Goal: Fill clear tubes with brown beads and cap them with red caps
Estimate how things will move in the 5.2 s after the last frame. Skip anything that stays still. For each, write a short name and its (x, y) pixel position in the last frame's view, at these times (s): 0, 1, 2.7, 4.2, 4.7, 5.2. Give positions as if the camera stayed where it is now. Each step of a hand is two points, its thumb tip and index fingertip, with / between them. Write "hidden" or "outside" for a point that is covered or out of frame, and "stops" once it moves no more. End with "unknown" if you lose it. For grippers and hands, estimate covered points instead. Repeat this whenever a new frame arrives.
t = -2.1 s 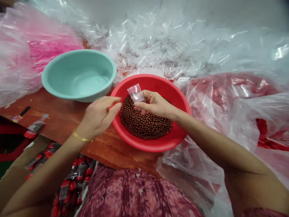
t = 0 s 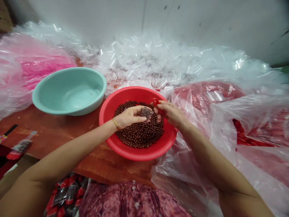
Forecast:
red cap: (156, 103) (143, 111) hidden hidden hidden hidden
clear plastic tube: (130, 111) (130, 111) (130, 111) hidden (151, 116) (140, 110)
red cap: hidden hidden (143, 105) (151, 103) (159, 104) (151, 104)
left hand: (150, 121)/(151, 112) (145, 120)/(144, 117) (78, 132)/(81, 127) (148, 129)/(146, 128) (151, 122)/(152, 114) (144, 112)/(144, 111)
right hand: (156, 107)/(154, 107) (149, 119)/(141, 110) (149, 108)/(148, 107) (158, 107)/(155, 108) (162, 102)/(159, 101) (155, 106)/(154, 105)

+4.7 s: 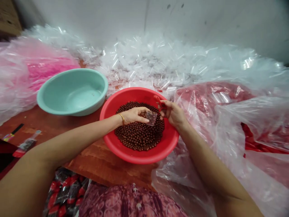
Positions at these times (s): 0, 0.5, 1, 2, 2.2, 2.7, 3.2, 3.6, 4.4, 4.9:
clear plastic tube: (151, 118) (140, 111) (139, 107) (136, 108) (137, 107) (138, 108) (138, 108) (140, 112) (142, 113) (141, 111)
red cap: (160, 105) (151, 106) (151, 107) (156, 106) (157, 106) (152, 118) (144, 129) (146, 100) (144, 102) (152, 105)
left hand: (151, 124)/(152, 115) (144, 114)/(145, 112) (143, 111)/(141, 109) (141, 111)/(140, 110) (141, 111)/(141, 108) (140, 115)/(143, 107) (138, 116)/(143, 106) (141, 120)/(145, 113) (142, 121)/(146, 115) (140, 116)/(145, 111)
right hand: (163, 104)/(160, 103) (155, 107)/(155, 106) (155, 109)/(157, 107) (157, 111)/(155, 106) (158, 110)/(155, 105) (149, 119)/(152, 117) (145, 132)/(146, 132) (139, 106)/(142, 107) (136, 106)/(139, 109) (145, 105)/(154, 113)

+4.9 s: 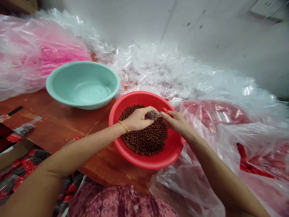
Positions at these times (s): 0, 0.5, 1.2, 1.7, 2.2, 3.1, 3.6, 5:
clear plastic tube: (153, 115) (152, 114) (156, 108) (154, 111) (152, 107) (153, 111) (155, 113) (153, 117)
red cap: (166, 112) (165, 111) (180, 112) (163, 112) (163, 118) (174, 104) (175, 109) (156, 113)
left hand: (152, 120)/(158, 116) (153, 122)/(156, 116) (162, 116)/(162, 109) (159, 118)/(159, 113) (156, 115)/(157, 108) (156, 120)/(158, 114) (155, 121)/(158, 114) (155, 123)/(151, 122)
right hand: (161, 111)/(165, 120) (165, 111)/(163, 117) (169, 112)/(172, 114) (165, 113)/(168, 113) (157, 121)/(158, 121) (162, 105)/(161, 107) (164, 110)/(161, 108) (159, 120)/(152, 109)

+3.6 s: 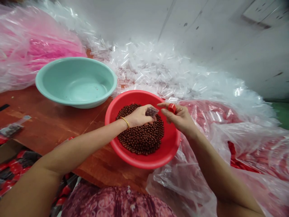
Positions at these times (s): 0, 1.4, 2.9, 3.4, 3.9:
red cap: (172, 108) (153, 113) hidden hidden hidden
left hand: (152, 120)/(155, 114) (152, 123)/(148, 122) unknown
right hand: (162, 109)/(158, 108) (156, 120)/(149, 109) (158, 105)/(157, 94) (156, 100)/(156, 91) (152, 91)/(150, 86)

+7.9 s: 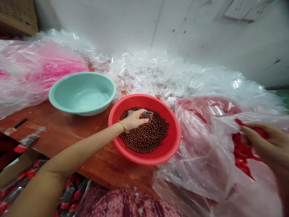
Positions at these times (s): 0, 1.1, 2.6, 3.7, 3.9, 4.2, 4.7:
red cap: hidden (158, 105) (158, 112) (154, 121) (156, 116) (157, 111) (158, 110)

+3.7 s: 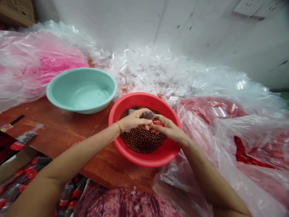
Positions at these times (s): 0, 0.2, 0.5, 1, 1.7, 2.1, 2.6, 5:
clear plastic tube: (148, 115) (146, 112) (150, 114) (148, 117) (149, 121) (146, 117) (146, 123) hidden
red cap: (157, 121) (158, 116) (160, 110) (161, 110) (157, 111) (152, 113) (152, 121) hidden
left hand: (152, 121)/(152, 116) (152, 118)/(150, 113) (154, 119)/(152, 119) (148, 121)/(150, 121) (149, 127)/(151, 126) (151, 125)/(150, 120) (147, 130)/(147, 127) (73, 142)/(78, 137)
right hand: (151, 125)/(152, 121) (157, 116)/(155, 118) (158, 116)/(156, 115) (155, 115)/(155, 113) (155, 117)/(154, 113) (155, 119)/(148, 110) (155, 129)/(148, 117) (154, 119)/(155, 118)

